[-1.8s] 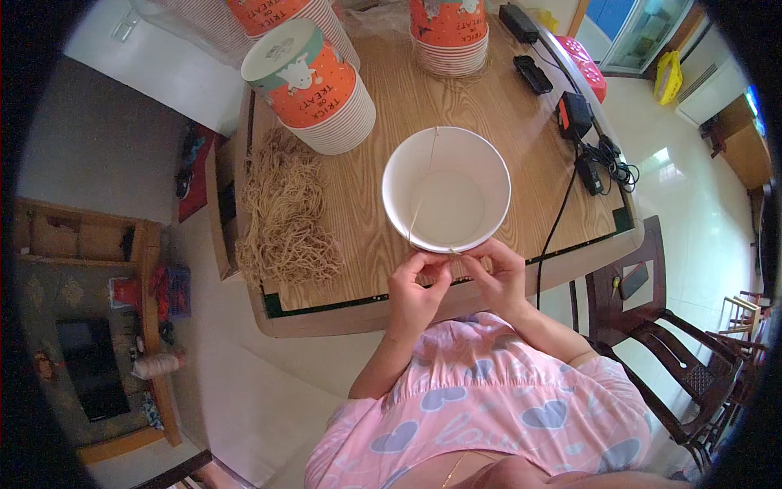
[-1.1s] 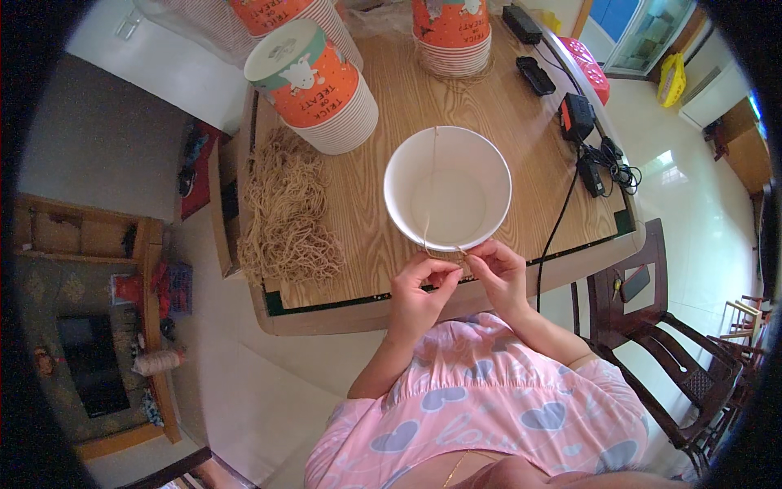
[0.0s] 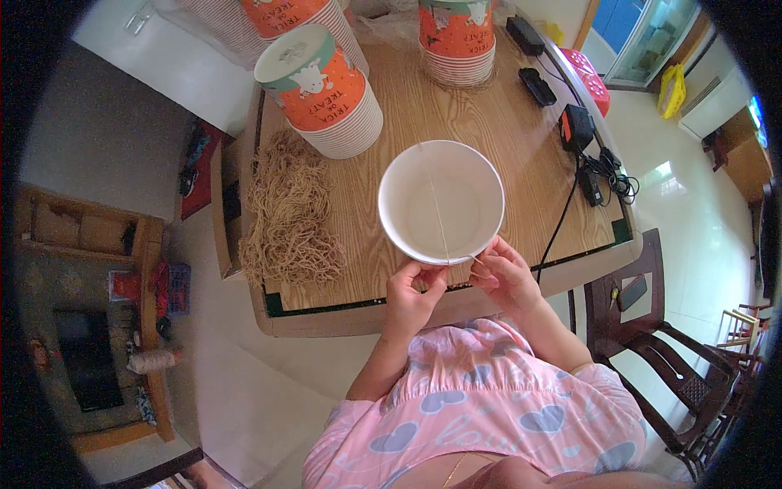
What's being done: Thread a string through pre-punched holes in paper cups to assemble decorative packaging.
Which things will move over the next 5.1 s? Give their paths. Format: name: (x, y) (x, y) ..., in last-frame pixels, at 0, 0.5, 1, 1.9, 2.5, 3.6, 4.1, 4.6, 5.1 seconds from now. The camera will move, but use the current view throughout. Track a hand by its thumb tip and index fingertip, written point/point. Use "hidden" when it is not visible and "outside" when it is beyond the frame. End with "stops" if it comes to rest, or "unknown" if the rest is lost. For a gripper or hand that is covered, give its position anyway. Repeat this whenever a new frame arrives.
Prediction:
piece of jute string: (444, 238) (447, 237) (457, 233) (460, 240) (457, 241) (445, 247) (441, 248) (445, 246) (450, 250)
left hand: (442, 273)/(442, 265) (452, 280)/(449, 271) (461, 284)/(458, 278) (458, 279)/(457, 276) (452, 275)/(455, 276) (439, 270)/(448, 263) (450, 263)/(456, 270) (443, 261)/(461, 264) (448, 280)/(450, 275)
right hand: (487, 256)/(488, 253) (482, 250)/(483, 245) (472, 269)/(471, 261) (506, 270)/(505, 267) (467, 287)/(467, 289) (476, 310)/(483, 313) (478, 329)/(482, 330) (477, 330)/(481, 328) (496, 275)/(496, 283)

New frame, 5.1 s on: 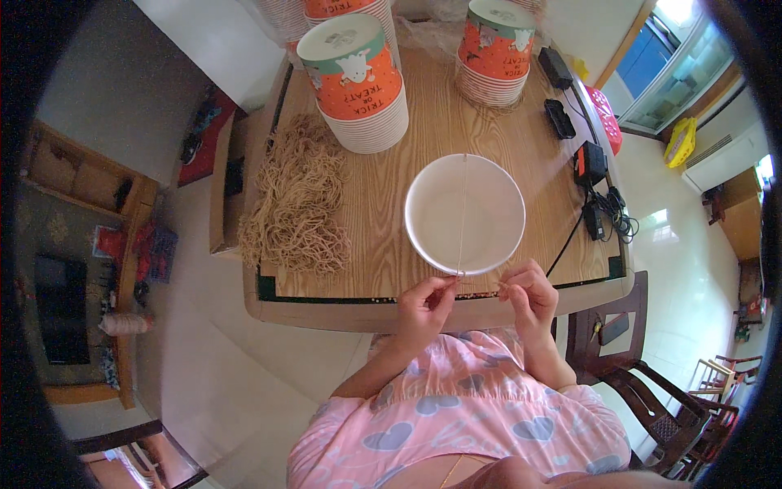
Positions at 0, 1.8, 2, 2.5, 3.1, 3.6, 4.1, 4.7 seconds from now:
paper bucket cup with white interior: (464, 214) (458, 200) (445, 205) (456, 205) stops
piece of jute string: (461, 260) (433, 218) (418, 256) (460, 252) (454, 247) (448, 246) stops
left hand: (453, 289)/(455, 284) (442, 239)/(439, 211) (419, 302)/(415, 271) (458, 280)/(462, 270) (454, 271)/(453, 261) (447, 265)/(445, 259) stops
right hand: (504, 290)/(502, 297) (478, 269)/(479, 268) (473, 265)/(475, 263) (475, 276)/(480, 270) (475, 277)/(480, 269) (467, 280)/(471, 275) (463, 285)/(468, 279) (461, 270)/(454, 271)

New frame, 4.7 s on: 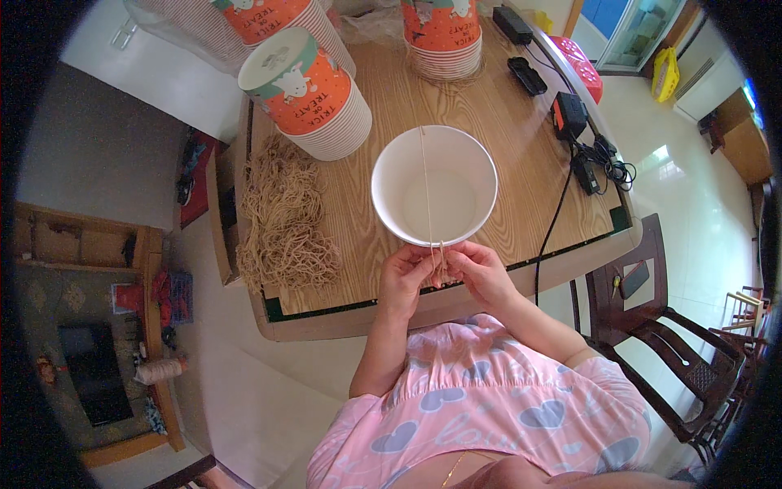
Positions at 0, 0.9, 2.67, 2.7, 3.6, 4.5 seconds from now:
paper bucket cup with white interior: (434, 186) (439, 190) (447, 190) (447, 190) (464, 190) (459, 191)
piece of jute string: (430, 236) (441, 240) (450, 239) (450, 239) (463, 242) (463, 245)
left hand: (434, 256)/(434, 250) (445, 257)/(452, 254) (439, 259)/(447, 254) (440, 259)/(447, 254) (463, 256)/(469, 265) (462, 273)/(469, 269)
right hand: (450, 256)/(444, 258) (456, 264)/(451, 261) (464, 280)/(466, 263) (464, 280)/(466, 263) (481, 277)/(483, 272) (478, 276)/(481, 267)

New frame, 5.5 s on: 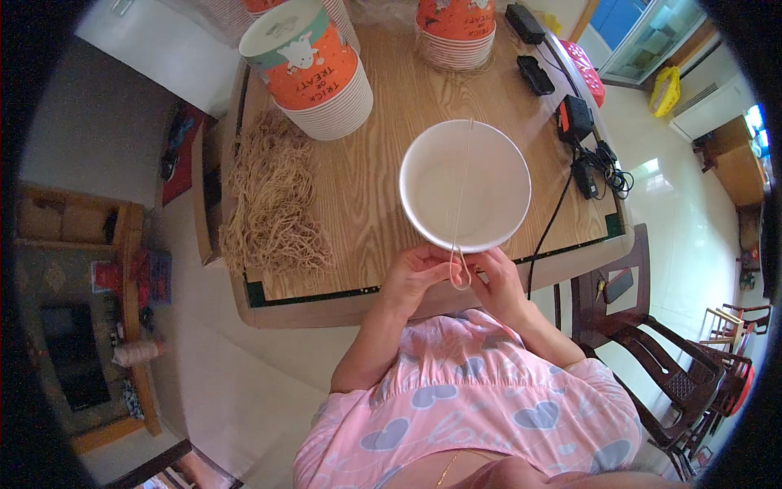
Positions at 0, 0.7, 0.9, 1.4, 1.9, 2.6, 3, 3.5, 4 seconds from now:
paper bucket cup with white interior: (464, 186) (464, 180) (463, 179) (457, 170) (452, 166) (462, 173) stops
piece of jute string: (456, 240) (450, 232) (453, 230) (457, 179) (434, 220) (440, 228) (448, 230) (449, 230) (460, 223)
left hand: (452, 266)/(454, 261) (438, 252)/(443, 261) (418, 240)/(421, 240) (466, 222)/(473, 208) (424, 261)/(429, 252) (452, 243)/(464, 251) (456, 246)/(466, 258) (459, 248)/(466, 255) (459, 245)/(462, 253)
right hand: (465, 272)/(466, 264) (456, 310)/(457, 302) (471, 289)/(473, 283) (470, 268)/(474, 261) (472, 245)/(476, 238) (474, 259)/(479, 252) (490, 255)/(493, 257) (484, 258)/(487, 264) (472, 270)/(471, 246)

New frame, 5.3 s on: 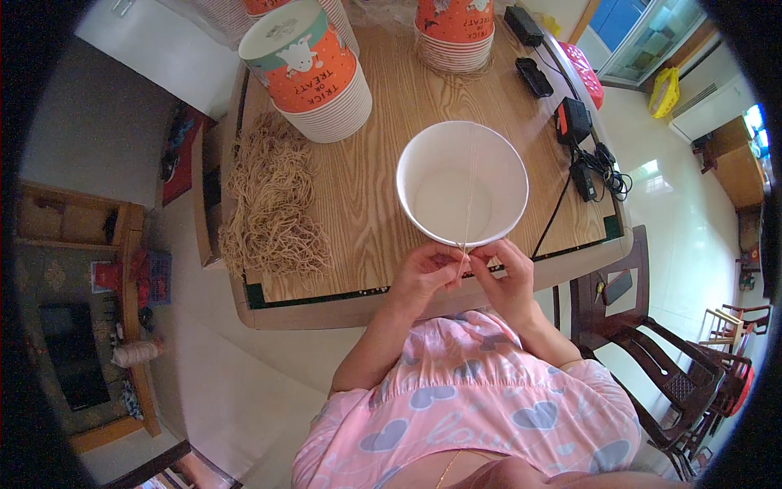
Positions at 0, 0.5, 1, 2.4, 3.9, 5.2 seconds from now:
paper bucket cup with white interior: (462, 183) (449, 185) (446, 185) (394, 229) (403, 262) (470, 275)
piece of jute string: (467, 230) (457, 230) (440, 228) (474, 200) (430, 170) (430, 217)
left hand: (457, 267)/(459, 257) (452, 265)/(455, 256) (453, 264)/(456, 253) (488, 247)/(488, 242) (419, 163)/(410, 164) (419, 201)/(420, 196)
right hand: (474, 261)/(477, 256) (464, 262)/(464, 254) (459, 277)/(461, 269) (465, 164)/(464, 163) (460, 126)/(464, 120) (441, 193)/(444, 187)

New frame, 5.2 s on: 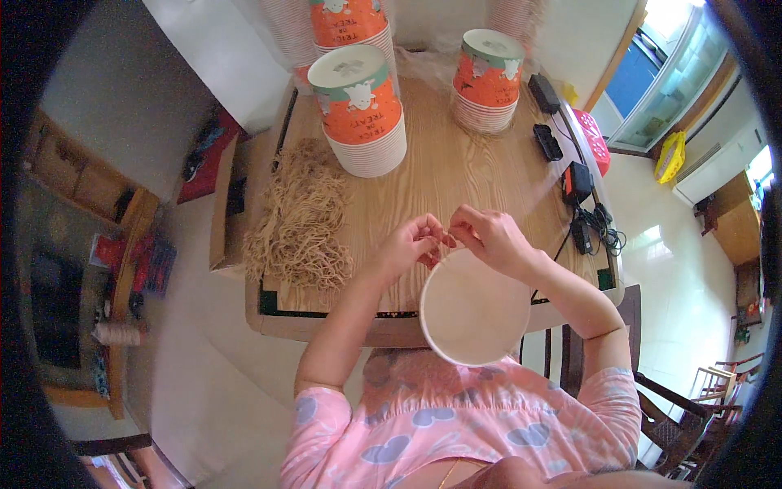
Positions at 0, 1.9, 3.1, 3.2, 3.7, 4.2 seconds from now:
paper bucket cup with white interior: (475, 306) (460, 332) stops
piece of jute string: (447, 252) (432, 316) (434, 320) (434, 320) (432, 324) (437, 329)
left hand: (439, 238)/(441, 234) (416, 271)/(425, 272) (414, 278)/(417, 270) (418, 279)/(419, 271) (410, 286)/(409, 280) (399, 305)/(398, 299)
right hand: (460, 232)/(463, 227) (431, 282)/(433, 273) (430, 279)/(430, 271) (431, 279)/(432, 271) (427, 287)/(427, 275) (419, 291)/(422, 282)

